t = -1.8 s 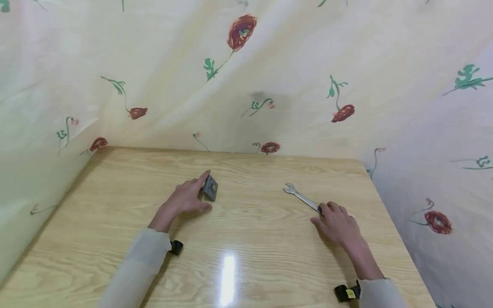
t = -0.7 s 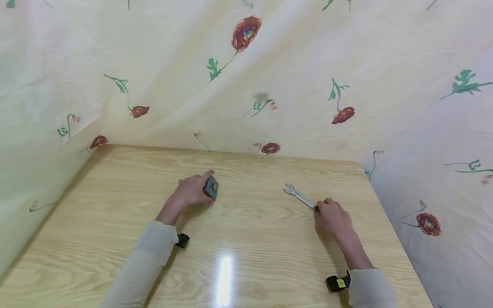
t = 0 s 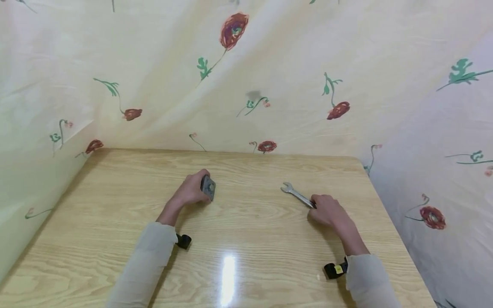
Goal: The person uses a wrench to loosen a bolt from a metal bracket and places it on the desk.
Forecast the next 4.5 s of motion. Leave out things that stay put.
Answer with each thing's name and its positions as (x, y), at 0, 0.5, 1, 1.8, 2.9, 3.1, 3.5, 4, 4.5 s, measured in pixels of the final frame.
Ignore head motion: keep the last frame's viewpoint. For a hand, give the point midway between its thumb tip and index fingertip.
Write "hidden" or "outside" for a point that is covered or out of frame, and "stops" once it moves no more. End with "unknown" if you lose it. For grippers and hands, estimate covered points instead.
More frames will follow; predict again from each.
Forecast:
gray square metal bracket: (208, 188) (223, 184) (228, 184) (232, 187) (245, 247) (246, 246) (242, 201) (238, 189) (243, 197)
silver combination wrench: (314, 206) (307, 202) (285, 199) (268, 205) (279, 223) (280, 222) (293, 204) (280, 201) (283, 205)
silver hex bolt: (211, 187) (226, 182) (231, 183) (236, 186) (248, 245) (249, 244) (244, 201) (241, 187) (246, 196)
left hand: (219, 189) (234, 185) (238, 185) (245, 188) (254, 247) (255, 247) (254, 206) (249, 190) (255, 199)
right hand: (322, 210) (307, 200) (284, 198) (264, 203) (279, 231) (281, 230) (292, 207) (279, 202) (278, 206)

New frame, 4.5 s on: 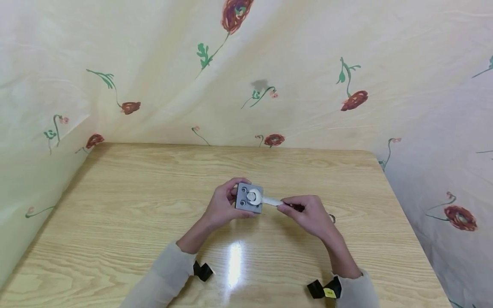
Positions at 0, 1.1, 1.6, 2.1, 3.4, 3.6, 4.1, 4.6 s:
gray square metal bracket: (248, 198) (254, 257) (250, 203) (248, 194) (256, 274) (252, 256) (232, 205) (221, 188)
silver combination wrench: (291, 206) (292, 230) (308, 206) (288, 207) (293, 240) (303, 225) (335, 201) (340, 201)
silver hex bolt: (252, 197) (258, 255) (253, 201) (251, 191) (259, 274) (252, 256) (234, 204) (224, 186)
left hand: (261, 199) (264, 259) (262, 206) (259, 194) (265, 274) (260, 257) (242, 208) (232, 190)
right hand: (286, 207) (291, 239) (303, 208) (283, 207) (291, 251) (301, 232) (330, 200) (338, 193)

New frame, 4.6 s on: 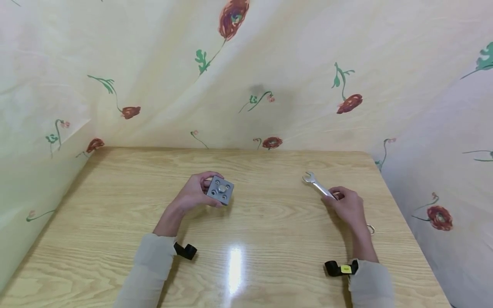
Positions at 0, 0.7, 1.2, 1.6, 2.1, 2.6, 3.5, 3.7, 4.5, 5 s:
gray square metal bracket: (220, 190) (221, 193) (223, 194) (223, 190) (237, 181) (238, 182) (239, 186) stops
silver hex bolt: (222, 188) (224, 191) (226, 193) (227, 189) (241, 180) (244, 181) (245, 186) stops
left hand: (230, 193) (233, 195) (234, 197) (235, 192) (249, 183) (251, 183) (253, 187) stops
right hand: (335, 195) (334, 192) (333, 190) (327, 184) (265, 179) (252, 181) (250, 188) stops

